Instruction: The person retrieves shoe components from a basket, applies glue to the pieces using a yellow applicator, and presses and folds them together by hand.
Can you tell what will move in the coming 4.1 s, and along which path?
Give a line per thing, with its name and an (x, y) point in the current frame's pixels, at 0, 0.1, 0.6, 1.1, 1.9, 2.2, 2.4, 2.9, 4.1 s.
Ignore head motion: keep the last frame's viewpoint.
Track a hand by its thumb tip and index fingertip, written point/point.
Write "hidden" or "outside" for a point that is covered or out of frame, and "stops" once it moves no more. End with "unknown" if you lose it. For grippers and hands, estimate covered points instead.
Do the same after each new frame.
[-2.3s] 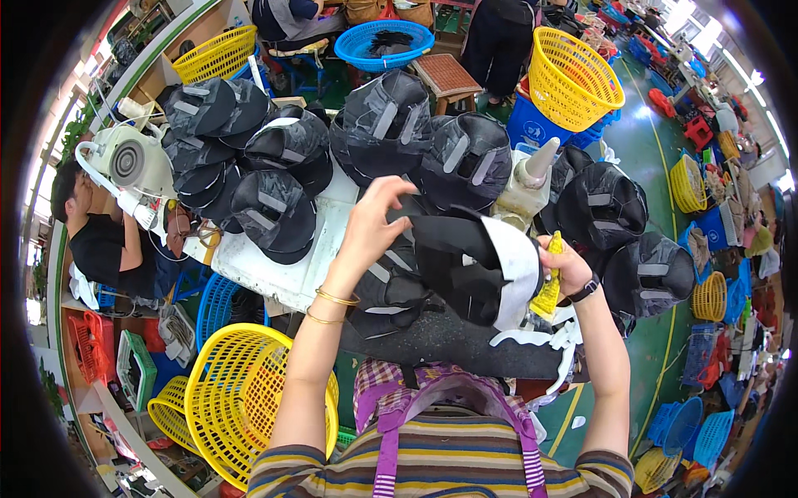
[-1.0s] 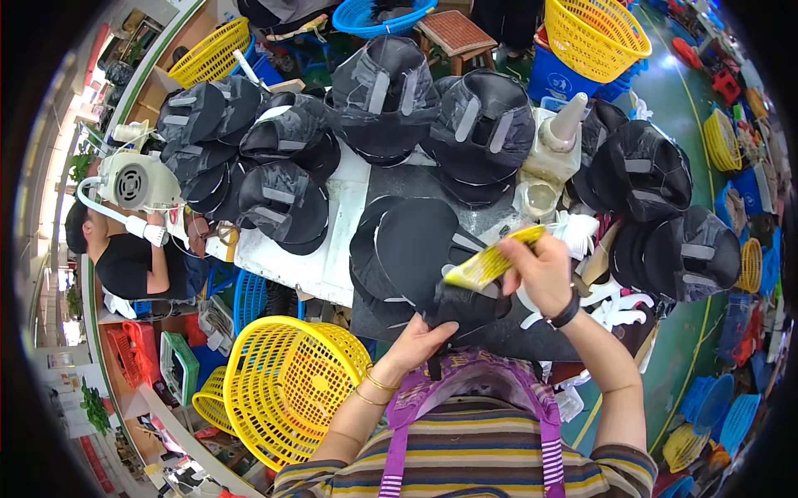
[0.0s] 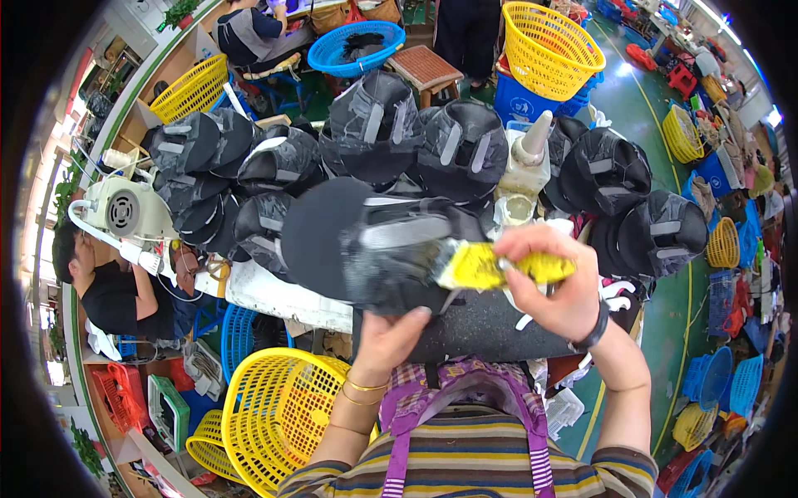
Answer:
yellow glue brush: (499, 266) (503, 288) (549, 208) (548, 206) (554, 280) (537, 270) (563, 267) (528, 206) (511, 267)
black shoe upper with white heel: (374, 247) (370, 239) (437, 228) (476, 261) (475, 285) (495, 280) (470, 289) (483, 286) (497, 270)
left hand: (426, 314)/(418, 267) (398, 282)/(402, 240) (415, 241)/(429, 237) (463, 294)/(467, 254) (461, 266)/(473, 252) (481, 305)/(481, 260) (447, 287)/(458, 264) (450, 313)/(450, 283) (439, 261)/(483, 254)
right hand: (510, 282)/(515, 263) (513, 297)/(522, 276) (541, 206)/(551, 212) (567, 180)/(558, 193) (551, 283)/(564, 273) (544, 270)/(551, 267) (564, 249)/(565, 250) (521, 204)/(531, 208) (529, 272)/(528, 261)

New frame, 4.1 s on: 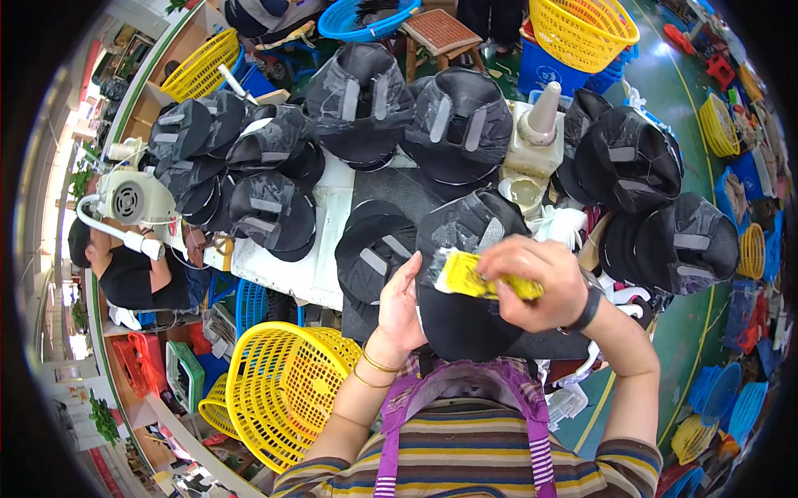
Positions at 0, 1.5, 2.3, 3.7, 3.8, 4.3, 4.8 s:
yellow glue brush: (480, 278) hidden (444, 276) (528, 195) (528, 211) (427, 321) (413, 281)
black shoe upper with white heel: (471, 274) (245, 209) (231, 92) (235, 138) stops
black shoe upper with white heel: (374, 255) (381, 259) (380, 269) (403, 271) (404, 274) (404, 265) (350, 255)
left hand: (411, 255)/(460, 251) (231, 243)/(231, 243) (191, 128)/(186, 118) (400, 302)/(404, 280) (418, 314)/(414, 282) (435, 336)/(441, 311) (398, 333)/(398, 296)
right hand: (504, 285)/(499, 274) (421, 304)/(416, 275) (431, 280)/(430, 266) (516, 193)/(534, 194) (518, 197)/(531, 204) (431, 330)/(440, 316) (457, 283)/(447, 267)

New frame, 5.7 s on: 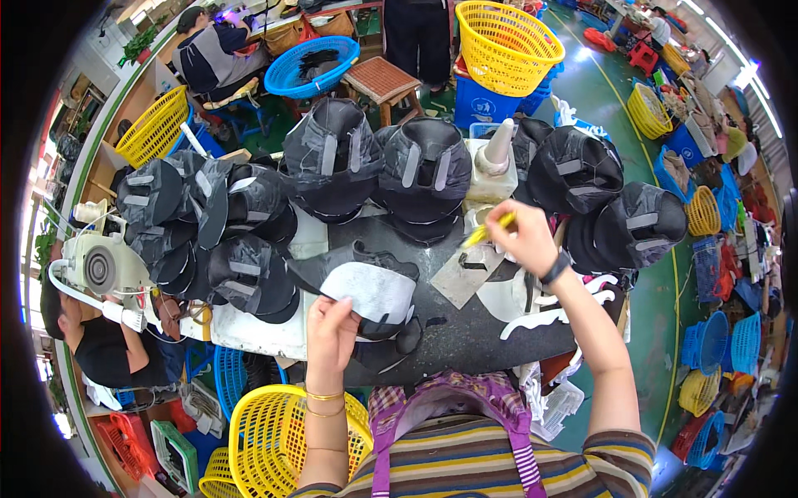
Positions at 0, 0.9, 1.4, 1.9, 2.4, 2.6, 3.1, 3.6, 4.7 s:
yellow glue brush: (489, 229) (500, 263) (507, 304) (484, 287) (486, 281) (469, 294) (508, 216) (458, 353) (425, 278)
black shoe upper with white heel: (355, 284) (404, 296) (419, 298) (433, 317) (431, 297) (429, 344) (421, 340) (425, 343) (213, 187)
left hand: (349, 302)/(354, 278) (418, 346)/(407, 281) (393, 281)/(420, 260) (420, 314)/(429, 298) (415, 313)/(417, 285) (390, 310)/(432, 291) (362, 335)/(376, 319) (385, 322)/(419, 305) (176, 232)/(183, 220)
right hand: (491, 224)/(496, 219) (496, 224)/(505, 238) (516, 312)/(526, 298) (491, 270)/(496, 270) (500, 266)/(497, 263) (484, 292)/(481, 283) (500, 211)/(510, 213) (477, 344)/(467, 345) (433, 277)/(425, 269)

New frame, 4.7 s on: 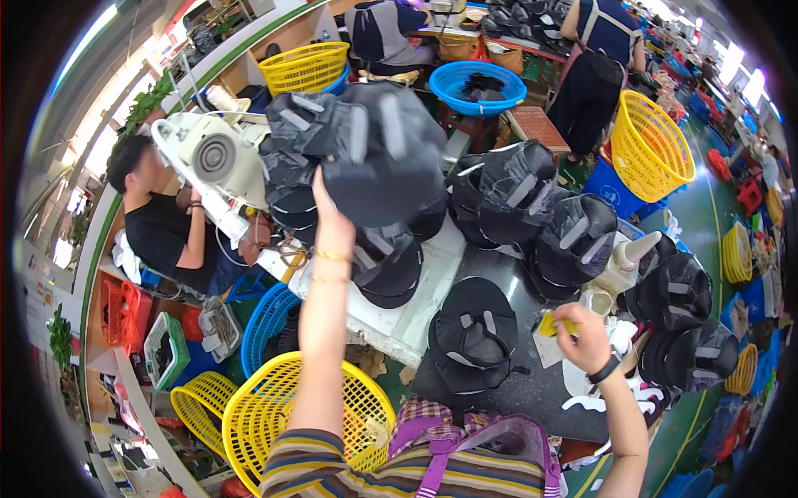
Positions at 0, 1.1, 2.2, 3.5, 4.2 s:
yellow glue brush: (556, 325) (546, 356) (604, 387) (590, 392) (584, 311)
black shoe upper with white heel: (384, 152) (337, 190) stops
black shoe upper with white heel: (474, 336) (493, 338) (548, 313) (550, 342) (484, 328)
left hand: (330, 171)/(343, 165) (454, 314)/(485, 315) (561, 326)/(560, 300) (515, 309)/(549, 330) (470, 336)/(475, 330)
right hand: (562, 327)/(561, 318) (535, 362)/(533, 344) (608, 333)/(596, 350) (588, 361)/(584, 369) (578, 311)/(589, 311)

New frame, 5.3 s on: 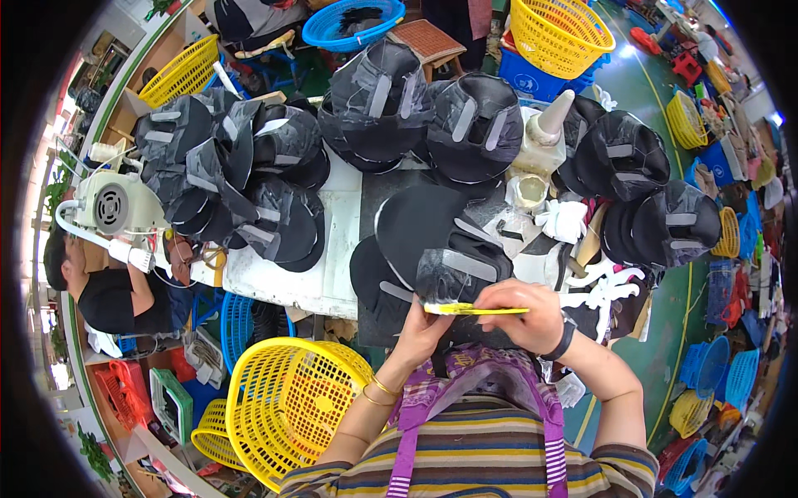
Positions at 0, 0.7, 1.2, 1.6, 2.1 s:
yellow glue brush: (474, 310) (509, 237) (513, 273) (525, 226) (529, 221)
black shoe upper with white heel: (443, 249) (388, 220) (440, 211) (433, 246) (456, 247)
left hand: (453, 313)/(442, 276) (417, 292)/(390, 245) (372, 218)/(377, 196) (436, 254)/(439, 249) (453, 276)/(448, 237)
right hand: (484, 315)/(488, 303) (509, 253)/(517, 239) (483, 257)/(492, 234) (510, 207)/(516, 199) (550, 188)/(548, 197)

